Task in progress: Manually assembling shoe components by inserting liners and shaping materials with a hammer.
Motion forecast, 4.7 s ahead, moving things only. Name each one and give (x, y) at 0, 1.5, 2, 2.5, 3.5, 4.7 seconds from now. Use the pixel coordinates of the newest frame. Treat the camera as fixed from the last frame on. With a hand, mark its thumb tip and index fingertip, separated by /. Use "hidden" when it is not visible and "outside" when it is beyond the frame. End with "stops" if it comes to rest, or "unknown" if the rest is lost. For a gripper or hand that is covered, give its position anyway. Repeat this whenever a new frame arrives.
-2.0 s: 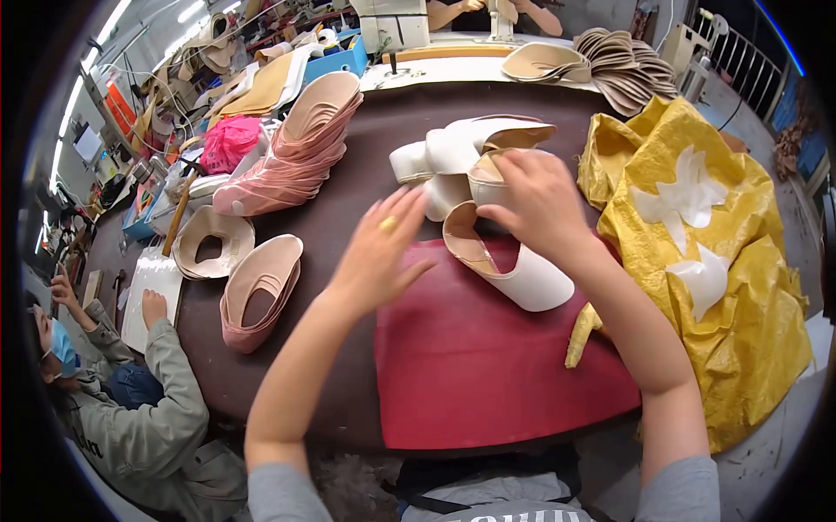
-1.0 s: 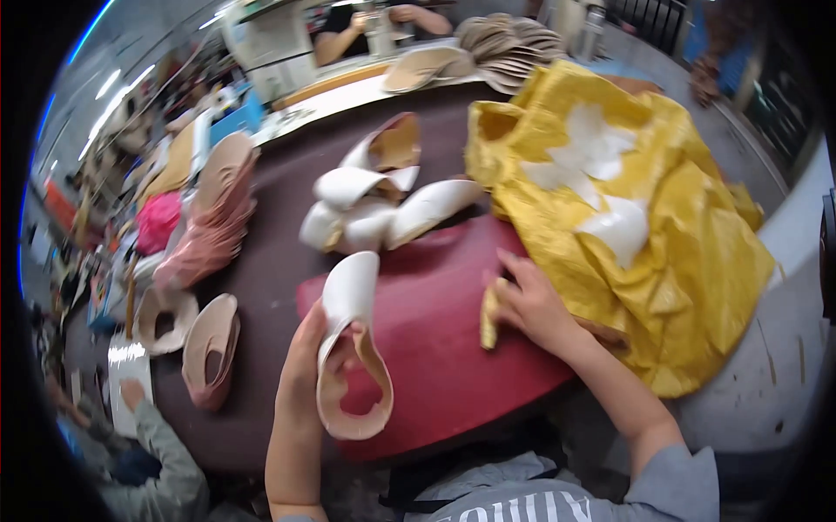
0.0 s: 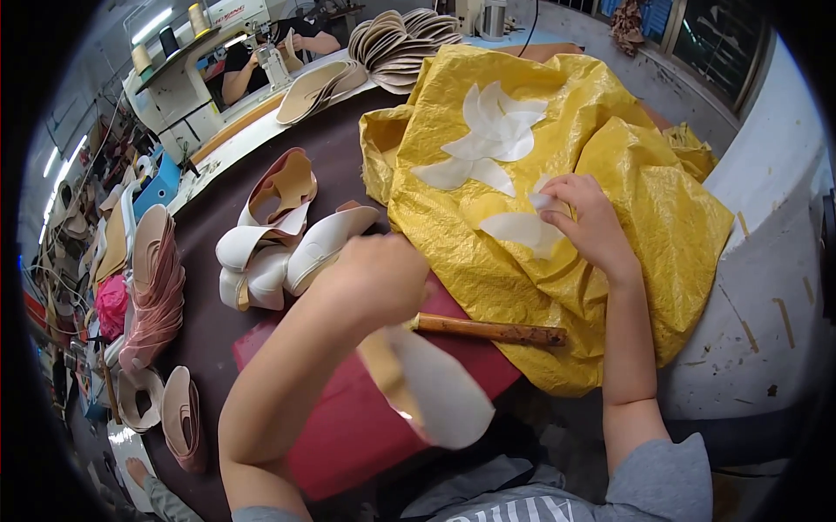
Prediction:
pink shoe upper with white backing and beige lining: (425, 381) (427, 344) (453, 335) (360, 426) (372, 451) (415, 483)
white crescent toe stiffener: (522, 232) (470, 297) (502, 251) (466, 252) (354, 417) (396, 462)
left hand: (415, 295)/(406, 272) (491, 373)/(478, 345) (514, 371)/(488, 343) (357, 474)/(326, 449) (334, 445)/(336, 452) (361, 473)/(332, 462)
right hand: (546, 218)/(542, 200) (509, 285)/(491, 256) (497, 237)/(480, 224) (494, 247)/(487, 229) (387, 410)/(385, 397) (417, 437)/(410, 431)

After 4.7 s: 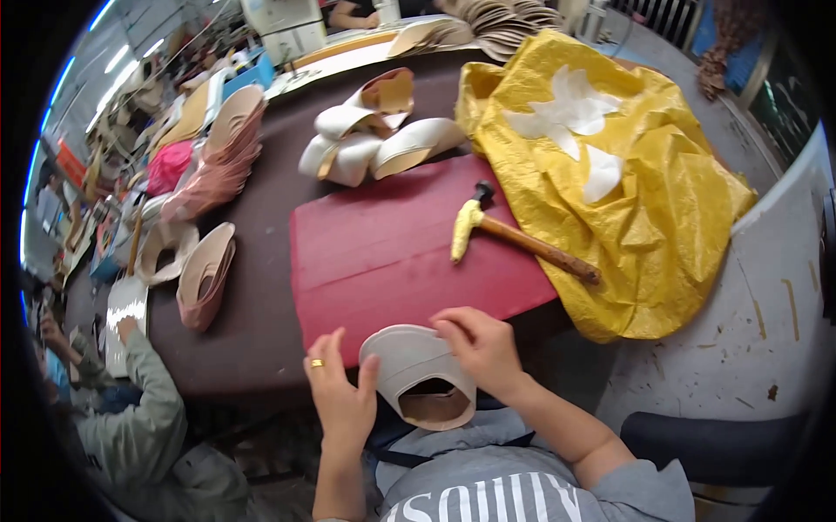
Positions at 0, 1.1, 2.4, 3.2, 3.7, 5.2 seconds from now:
pink shoe upper with white backing and beige lining: (421, 376) (303, 383) (336, 337) (321, 249) (320, 274) (339, 239)
white crescent toe stiffener: (409, 347) (271, 394) hidden hidden hidden hidden
left hand: (369, 354)/(343, 334) (308, 333)/(298, 317) (379, 332)/(358, 296) (330, 303)/(348, 296) (359, 338)/(362, 319) (319, 260)/(320, 253)
right hand: (439, 323)/(434, 317) (364, 436)/(348, 432) (376, 253)/(374, 247) (342, 227)/(347, 229) (354, 260)/(344, 244) (366, 233)/(366, 234)

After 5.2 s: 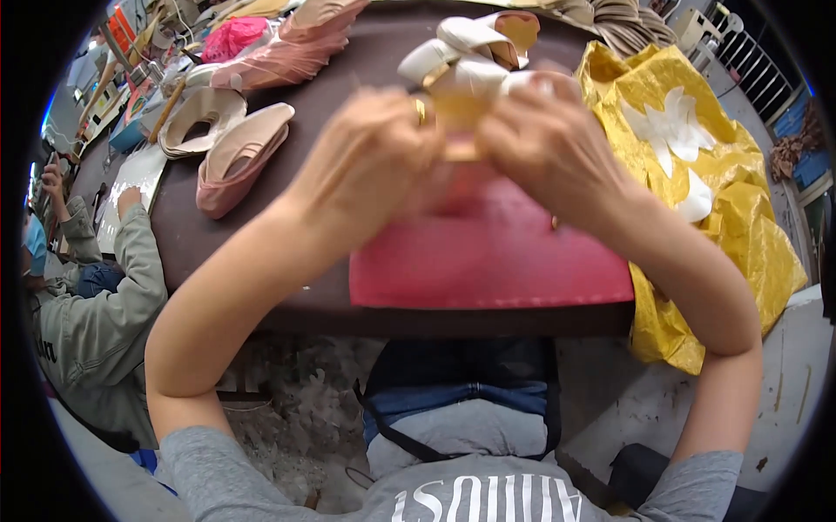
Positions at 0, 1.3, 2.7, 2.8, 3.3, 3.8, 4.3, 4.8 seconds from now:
pink shoe upper with white backing and beige lining: (457, 144) (407, 185) (406, 177) (442, 174) (437, 175) (395, 199) (402, 184) (408, 197)
left hand: (424, 159)/(426, 153) (422, 238)/(422, 211) (467, 257)/(476, 242) (468, 256)/(475, 241) (466, 262)/(478, 241) (476, 250)/(482, 236) (432, 284)/(443, 260) (431, 291)/(449, 262)
right hand: (490, 151)/(492, 151) (455, 227)/(456, 223) (505, 201)/(506, 193) (503, 200)/(505, 194) (506, 209)/(513, 212) (522, 218)/(511, 204) (488, 248)/(477, 239) (490, 227)/(489, 222)

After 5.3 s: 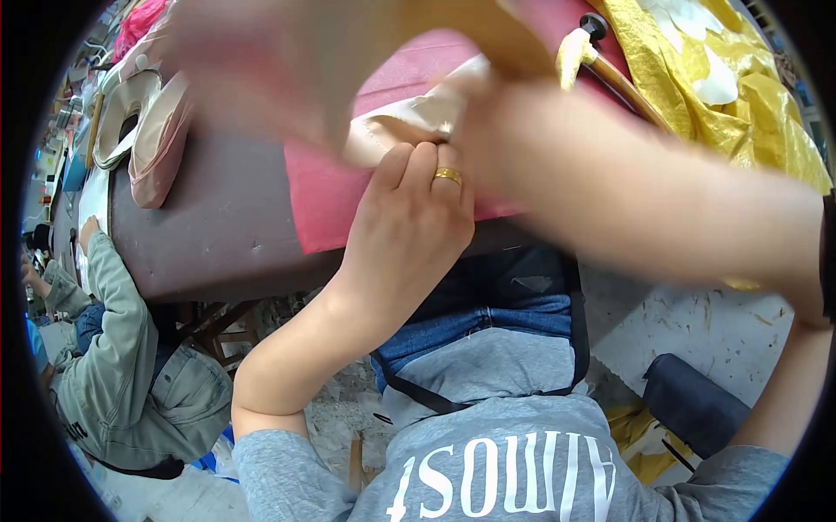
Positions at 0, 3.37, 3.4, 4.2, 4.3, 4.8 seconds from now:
pink shoe upper with white backing and beige lining: (353, 72) (384, 106) (384, 107) (401, 107) (332, 149) (431, 136)
left hand: (436, 182)/(442, 160) (466, 216)/(446, 154) (469, 214)/(446, 152) (488, 182)/(451, 122) (459, 210)/(421, 154) (423, 138)/(426, 122)
right hand: (497, 144)/(495, 131) (472, 99)/(479, 90) (471, 100)/(478, 90) (405, 73)/(400, 62) (400, 84)/(386, 78) (473, 143)/(487, 130)

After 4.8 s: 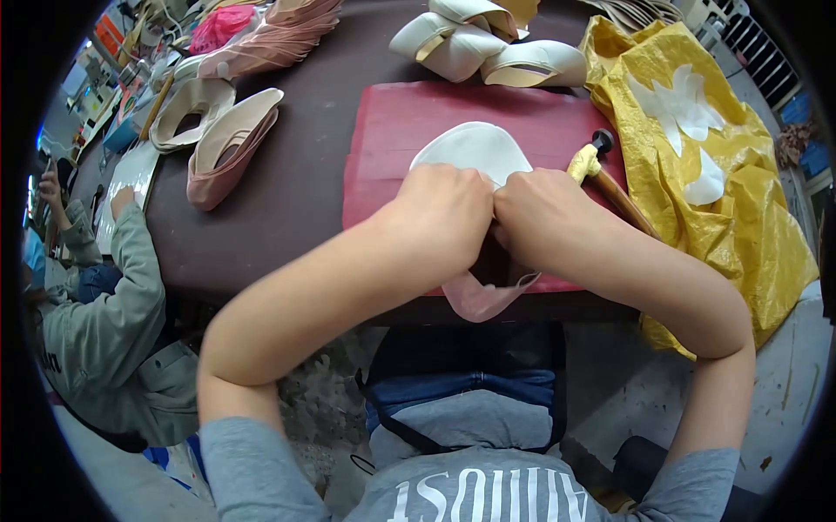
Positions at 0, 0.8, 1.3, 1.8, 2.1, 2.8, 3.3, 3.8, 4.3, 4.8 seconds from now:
pink shoe upper with white backing and beige lining: (473, 215) (492, 223) (498, 236) (489, 238) (492, 235) (475, 223) (500, 242) (438, 235) (460, 244) (464, 240)
white crescent toe stiffener: (470, 144) (475, 172) (465, 167) (455, 162) (466, 157) (474, 141) hidden hidden hidden hidden
left hand: (468, 215)/(472, 203) (419, 256)/(421, 244) (442, 230)/(448, 217) (433, 230)/(433, 198) (448, 283)/(436, 166) (430, 300)/(455, 248) (500, 328)/(497, 289) (430, 313)/(432, 296) (455, 340)/(436, 308) (484, 338)/(441, 277)
right hand: (504, 227)/(515, 219) (570, 229)/(561, 212) (538, 218)/(525, 208) (492, 210)/(486, 188) (493, 227)/(499, 204) (460, 211)/(466, 192) (513, 214)/(495, 194) (463, 208)/(444, 204) (456, 218)/(453, 203) (462, 213)/(461, 201)

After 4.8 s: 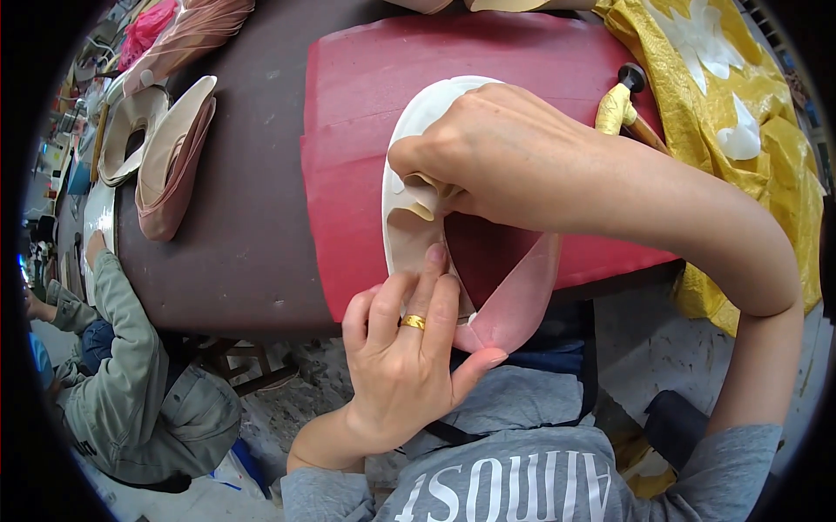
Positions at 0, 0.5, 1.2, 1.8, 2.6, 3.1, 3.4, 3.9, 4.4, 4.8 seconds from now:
pink shoe upper with white backing and beige lining: (468, 228) (469, 226) (482, 218) (488, 191) (472, 202) (415, 193) (451, 185) (471, 174) (480, 171) (489, 150)
left hand: (509, 346)/(445, 276) (526, 330)/(449, 253) (521, 297)/(451, 224) (522, 273)/(475, 199) (478, 249)/(457, 208) (430, 255)/(397, 188) (455, 234)/(423, 163) (464, 208)/(444, 143) (467, 187)/(469, 133) (531, 174)/(499, 147)
right hand: (458, 190)/(454, 177) (439, 170)/(444, 156) (472, 140)/(484, 124) (488, 133)/(510, 119) (488, 167)/(456, 143) (427, 140)/(431, 125) (449, 127)/(462, 117) (477, 119)/(480, 97) (507, 128)/(494, 104) (535, 131)/(505, 113)

